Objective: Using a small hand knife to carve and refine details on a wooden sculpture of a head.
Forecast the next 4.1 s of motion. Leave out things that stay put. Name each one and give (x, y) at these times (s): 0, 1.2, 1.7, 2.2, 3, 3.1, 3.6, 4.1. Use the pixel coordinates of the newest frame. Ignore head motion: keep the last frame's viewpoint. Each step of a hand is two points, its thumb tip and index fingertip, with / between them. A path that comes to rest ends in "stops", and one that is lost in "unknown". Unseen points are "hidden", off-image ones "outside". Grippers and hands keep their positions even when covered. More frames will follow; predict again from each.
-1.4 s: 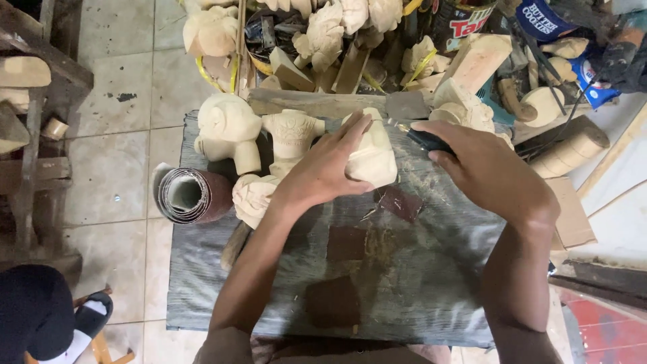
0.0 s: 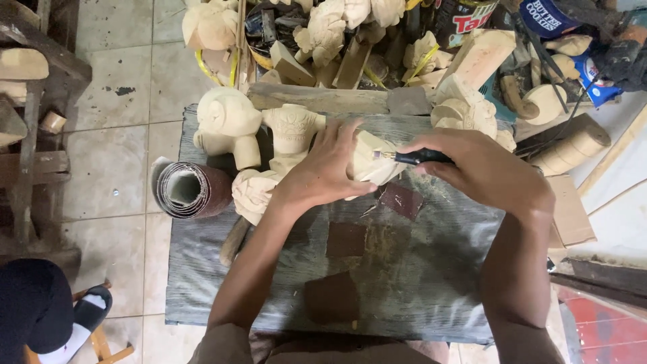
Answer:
pale rough-cut wooden head block: (375, 162) (374, 163) (370, 159) (367, 167) (359, 176) (360, 176) (363, 164) (369, 172)
black-handled carving tool: (414, 157) (400, 157) (407, 160) (411, 157) (392, 164) (393, 164) (406, 164) (417, 163)
left hand: (375, 192)/(364, 123) (371, 199)/(361, 133) (372, 193)/(361, 128) (384, 190)/(343, 137) (370, 208)/(356, 141) (371, 205)/(359, 137) (368, 191)/(373, 109) (380, 200)/(375, 134)
right hand: (421, 167)/(401, 154) (404, 168)/(391, 150) (407, 170)/(397, 153) (416, 168)/(398, 154) (393, 173)/(376, 164) (390, 174)/(378, 164) (397, 173)/(393, 174) (414, 179)/(392, 163)

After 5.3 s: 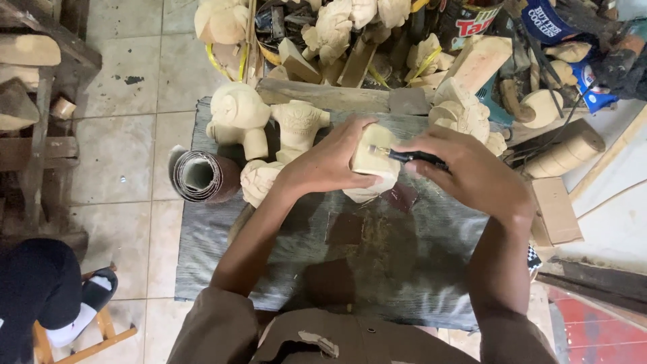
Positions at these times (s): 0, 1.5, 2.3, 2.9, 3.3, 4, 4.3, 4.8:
pale rough-cut wooden head block: (375, 162) (384, 166) (380, 165) (381, 165) (379, 163) (366, 160) (361, 159) (357, 157)
black-handled carving tool: (408, 156) (421, 159) (419, 172) (419, 155) (415, 155) (419, 153) (410, 158) (402, 151)
left hand: (381, 183)/(377, 123) (386, 202)/(387, 128) (383, 196)/(388, 125) (390, 191)/(385, 125) (387, 189)/(381, 122) (367, 183)/(365, 122) (356, 179)/(358, 117) (371, 173)/(360, 109)
right hand: (411, 165)/(393, 147) (422, 171)/(401, 152) (421, 184)/(400, 169) (417, 166)/(401, 157) (409, 166)/(394, 154) (412, 165)/(399, 156) (402, 170)/(388, 157) (395, 159)/(385, 160)

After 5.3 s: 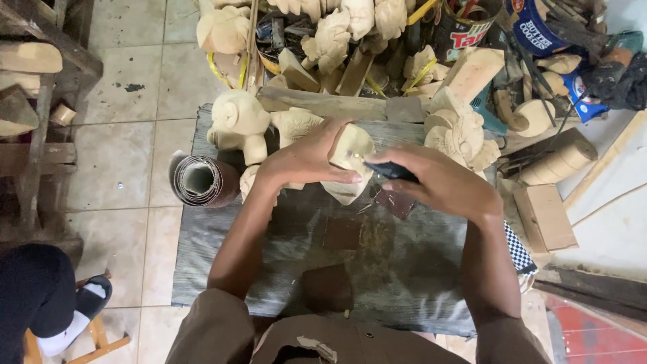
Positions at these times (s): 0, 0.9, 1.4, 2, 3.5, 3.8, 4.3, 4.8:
pale rough-cut wooden head block: (351, 162) (352, 162) (353, 162) (353, 160) (354, 160) (353, 158) (354, 163) (367, 188)
black-handled carving tool: (388, 169) (386, 164) (389, 151) (394, 158) (388, 177) (389, 179) (405, 165) (409, 171)
left hand: (368, 180)/(354, 119) (369, 183)/(357, 120) (366, 186)/(355, 122) (367, 181)/(357, 121) (369, 188)/(353, 120) (368, 182)/(349, 119) (362, 180)/(351, 123) (384, 180)/(356, 144)
right hand: (388, 172)/(380, 163) (386, 179)/(365, 156) (397, 168)/(384, 150) (400, 177)/(389, 162) (399, 191)/(387, 172) (399, 195)/(389, 180) (410, 176)/(403, 157) (421, 186)/(413, 170)

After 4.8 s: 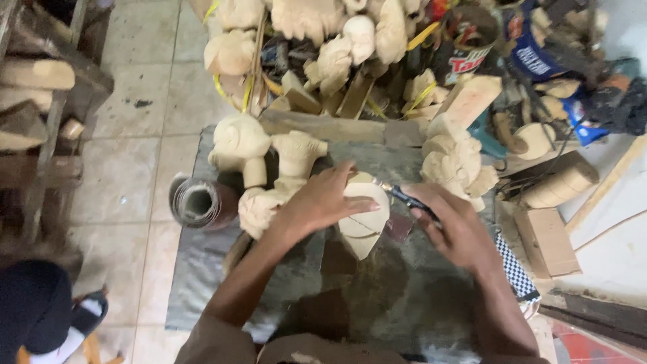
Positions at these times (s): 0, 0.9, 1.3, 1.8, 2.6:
pale rough-cut wooden head block: (363, 214) (368, 207) (369, 206) (368, 207) (366, 201)
black-handled carving tool: (405, 199) (400, 202) (405, 200) (407, 211) (411, 213)
left hand: (379, 207)/(353, 169) (383, 240)/(360, 170) (384, 239)/(360, 170) (383, 238)/(359, 169) (380, 230)/(351, 160)
right hand: (417, 214)/(409, 198) (412, 224)/(395, 207) (415, 217)/(401, 203) (414, 227)/(398, 209) (424, 233)/(404, 207)

